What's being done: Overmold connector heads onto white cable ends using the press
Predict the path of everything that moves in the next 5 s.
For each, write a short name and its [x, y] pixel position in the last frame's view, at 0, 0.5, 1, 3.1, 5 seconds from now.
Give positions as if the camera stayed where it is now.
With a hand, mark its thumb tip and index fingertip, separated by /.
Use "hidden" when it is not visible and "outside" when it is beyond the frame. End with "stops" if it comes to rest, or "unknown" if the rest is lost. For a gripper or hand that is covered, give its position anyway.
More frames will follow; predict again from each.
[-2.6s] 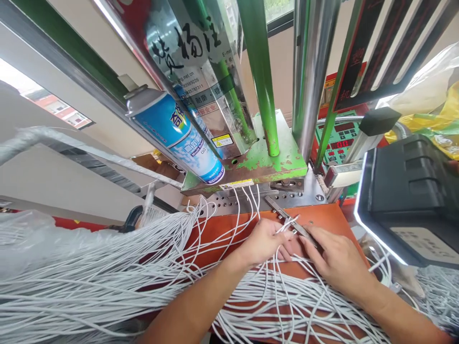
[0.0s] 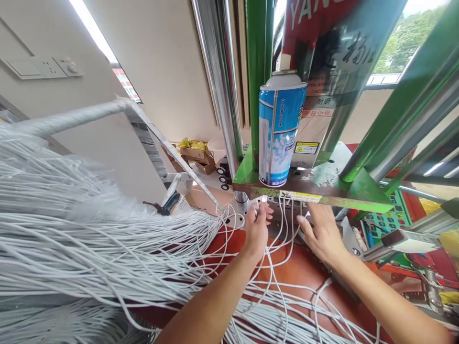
bunch of white cables: [264, 239] [271, 249] [281, 235] [298, 329] hidden
left hand: [265, 200]/[268, 205] [286, 227]/[286, 234] [299, 203]/[292, 210] [322, 342]/outside unknown
right hand: [298, 216]/[299, 203] [328, 227]/[319, 211] [301, 184]/[305, 176] unknown

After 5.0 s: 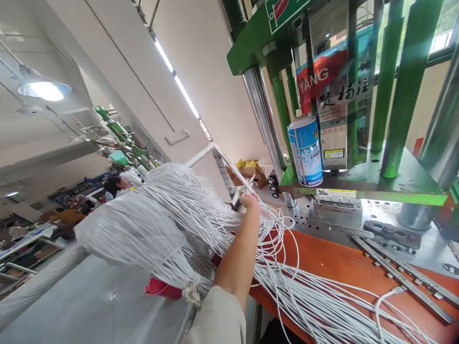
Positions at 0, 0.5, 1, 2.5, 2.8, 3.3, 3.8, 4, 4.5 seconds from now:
metal connector jig bar: [400, 279] [400, 279] [400, 279] [393, 279] [395, 277] [395, 278] [392, 274] [394, 275] [393, 279]
bunch of white cables: hidden [286, 239] [310, 292] [367, 290] [358, 281] [358, 279] [360, 281] [364, 284] [364, 285]

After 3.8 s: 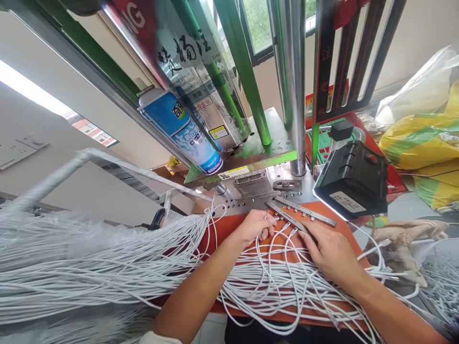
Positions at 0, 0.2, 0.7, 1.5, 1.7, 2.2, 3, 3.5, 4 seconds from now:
bunch of white cables: [275, 236] [277, 236] [277, 238] [275, 234] [275, 236] [276, 238] [282, 236] [254, 188] [251, 196]
left hand: [279, 221]/[276, 226] [279, 222]/[277, 227] [282, 219]/[279, 229] [273, 218]/[271, 225] [272, 217]/[273, 225] [272, 217]/[274, 225] [305, 291]/[288, 265] [259, 189]/[262, 197] [248, 186]/[252, 177]
right hand: [302, 232]/[299, 231] [303, 232]/[300, 233] [300, 235]/[299, 237] [300, 234]/[297, 232] [299, 236]/[296, 234] [297, 241]/[293, 238] [300, 224]/[295, 215] unknown

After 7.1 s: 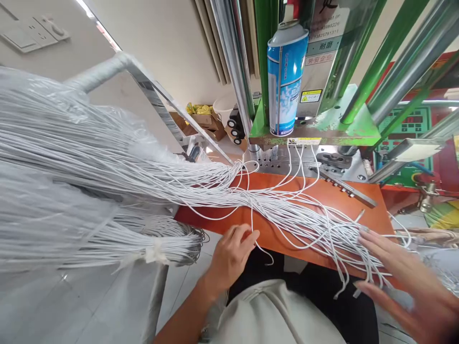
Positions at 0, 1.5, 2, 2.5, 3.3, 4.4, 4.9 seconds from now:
bunch of white cables: hidden hidden hidden [327, 213] [341, 216] [299, 219] [335, 212]

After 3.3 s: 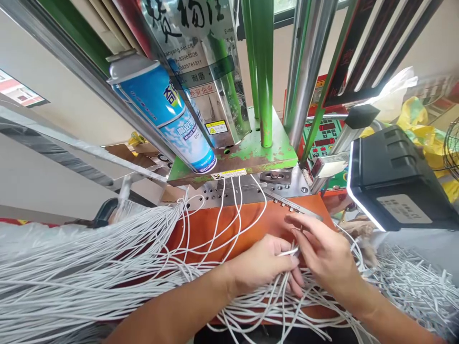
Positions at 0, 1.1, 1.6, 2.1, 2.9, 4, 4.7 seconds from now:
metal connector jig bar: [290, 204] [290, 204] [290, 204] [290, 204] [298, 229] [294, 229] [292, 227]
bunch of white cables: [288, 260] [245, 279] [282, 255] [267, 253] [275, 243] [285, 246] [274, 242]
left hand: [311, 270]/[305, 278] [249, 294]/[261, 271] [305, 239]/[308, 249] [283, 233]/[289, 241] [296, 240]/[287, 248] [308, 238]/[294, 255] [287, 230]/[280, 242]
right hand: [290, 237]/[283, 225] [337, 248]/[335, 260] [301, 235]/[294, 237] unknown

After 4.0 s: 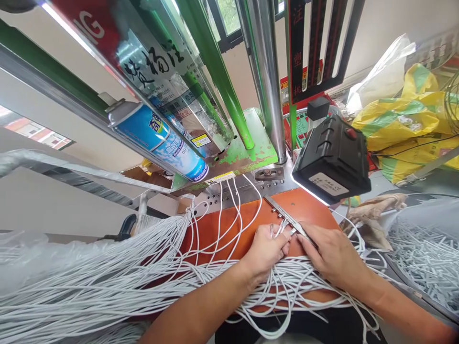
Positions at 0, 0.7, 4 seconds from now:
metal connector jig bar: [290, 220] [287, 218] [278, 223]
bunch of white cables: [237, 203] [237, 203] [245, 186]
bunch of white cables: [280, 236] [272, 234] [276, 245]
left hand: [298, 226]/[290, 243] [282, 221]/[278, 233] [230, 175]/[244, 175]
right hand: [301, 236]/[296, 234] [300, 234]/[293, 225] [237, 159]/[239, 151]

